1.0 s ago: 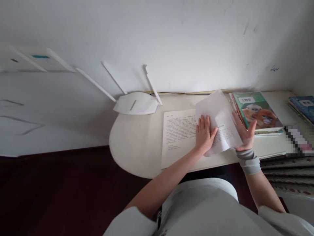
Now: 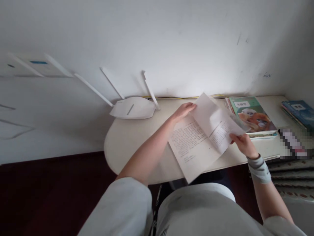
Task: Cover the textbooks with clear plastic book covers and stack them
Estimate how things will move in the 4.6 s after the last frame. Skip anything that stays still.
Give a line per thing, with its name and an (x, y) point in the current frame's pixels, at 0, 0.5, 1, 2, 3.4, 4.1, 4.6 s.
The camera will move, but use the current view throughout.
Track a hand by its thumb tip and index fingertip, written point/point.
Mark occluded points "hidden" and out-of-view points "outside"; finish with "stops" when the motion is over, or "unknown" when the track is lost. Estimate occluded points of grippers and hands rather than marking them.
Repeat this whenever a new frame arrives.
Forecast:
green illustrated textbook with clear plastic cover: (204, 136) (200, 134) (198, 132) (195, 133) (193, 146) (209, 120) (206, 138)
right hand: (229, 135)/(232, 141) (229, 127)/(231, 127) (221, 119)/(221, 123) (223, 125)/(226, 118) (193, 167)/(189, 157) (204, 110)/(202, 110) (220, 131)/(218, 132)

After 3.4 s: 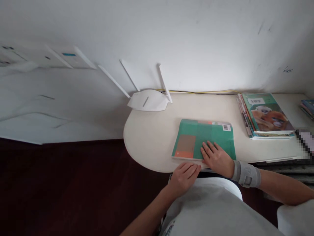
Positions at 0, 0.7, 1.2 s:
green illustrated textbook with clear plastic cover: (204, 140) (223, 115) (217, 133)
left hand: (198, 171)/(202, 169) (146, 142)/(152, 135) (209, 161)/(204, 145)
right hand: (204, 160)/(200, 150) (219, 105)/(216, 104) (232, 126)/(229, 128)

